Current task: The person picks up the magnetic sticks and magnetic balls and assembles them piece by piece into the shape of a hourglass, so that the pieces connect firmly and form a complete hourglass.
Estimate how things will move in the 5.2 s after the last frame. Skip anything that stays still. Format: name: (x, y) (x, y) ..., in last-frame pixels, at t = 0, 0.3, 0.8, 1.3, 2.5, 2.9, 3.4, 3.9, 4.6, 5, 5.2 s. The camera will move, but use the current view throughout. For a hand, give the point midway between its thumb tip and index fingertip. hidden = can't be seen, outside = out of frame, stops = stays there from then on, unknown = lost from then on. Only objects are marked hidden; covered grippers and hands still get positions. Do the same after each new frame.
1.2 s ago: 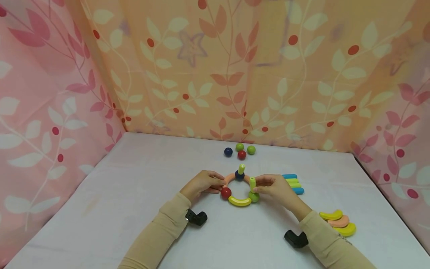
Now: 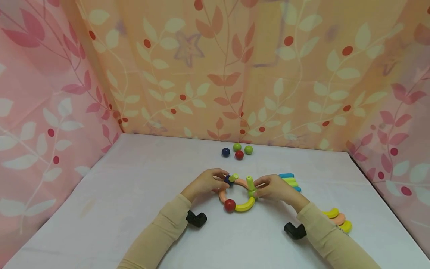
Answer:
lime green magnetic stick: (251, 184) (250, 185) (251, 183) (251, 178) (250, 177) (250, 177) (250, 177) (250, 177) (250, 177) (247, 172) (246, 172)
blue magnetic stick: (286, 176) (286, 176) (286, 176) (286, 176) (283, 175) (281, 172) (266, 173) (245, 191) (244, 195) (251, 189) (251, 189)
right hand: (252, 192) (252, 193) (252, 191) (253, 185) (286, 173) (282, 173) (264, 173) (244, 192) (256, 188) (255, 179) (257, 175)

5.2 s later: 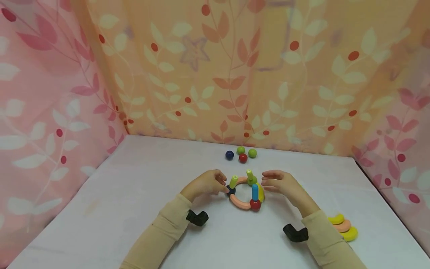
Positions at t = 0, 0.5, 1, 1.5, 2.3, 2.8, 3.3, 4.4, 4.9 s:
blue magnetic stick: (255, 193) (254, 190) (251, 188) (248, 186) (248, 186) (248, 187) (250, 190) stops
dark blue magnetic ball: (229, 155) (229, 155) (229, 155) (229, 155) (229, 155) (229, 155) (229, 155) (231, 159) (224, 167)
left hand: (227, 187) (236, 187) (240, 182) (242, 184) (241, 184) (241, 184) (231, 187) (233, 160) (226, 167)
right hand: (261, 178) (251, 188) (250, 185) (247, 185) (246, 185) (246, 185) (253, 193) stops

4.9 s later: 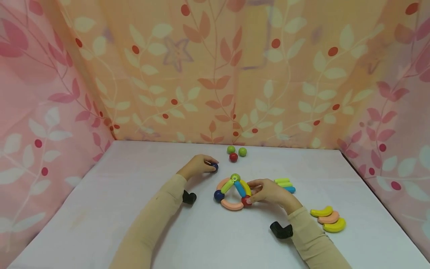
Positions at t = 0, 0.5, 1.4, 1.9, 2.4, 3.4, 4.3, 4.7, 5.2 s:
dark blue magnetic ball: (214, 167) (213, 173) (235, 179) (234, 174) stops
lime green magnetic stick: (282, 181) (282, 181) (282, 181) (282, 181) (282, 181) hidden (280, 181) (277, 178) (247, 162)
left hand: (216, 167) (216, 172) (236, 179) (221, 185) (223, 182) (222, 186) stops
right hand: (246, 194) (246, 194) (245, 194) (246, 194) (246, 191) (262, 173) (281, 177) (276, 179) (247, 161)

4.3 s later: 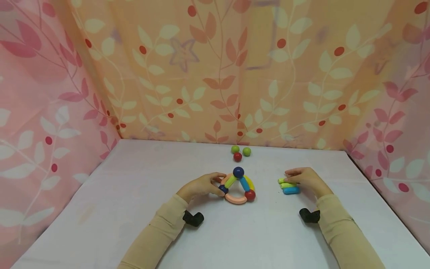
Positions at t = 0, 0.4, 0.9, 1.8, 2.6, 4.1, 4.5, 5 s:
lime green magnetic stick: (284, 181) (281, 178) (252, 161) (235, 161) stops
lime green magnetic stick: (288, 185) (288, 185) (288, 185) (288, 185) (288, 185) (283, 183) (267, 171) (248, 161)
right hand: (285, 177) (280, 179) (251, 161) (237, 158) (282, 171) (284, 185) (267, 171) (249, 161)

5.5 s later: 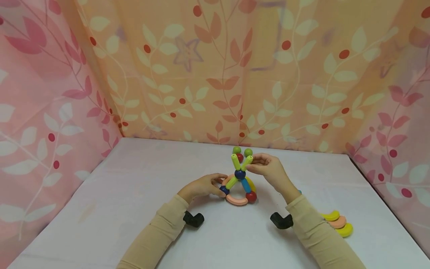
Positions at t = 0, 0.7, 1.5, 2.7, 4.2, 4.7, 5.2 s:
green magnetic ball: (237, 151) (237, 151) (237, 151) (237, 151) (237, 151) (237, 149) (226, 157)
left hand: (227, 187) (227, 188) (227, 188) (227, 187) (235, 145) (238, 150) (227, 157)
right hand: (247, 163) (252, 147) (250, 154) (253, 150) (248, 182) (248, 185) (248, 187)

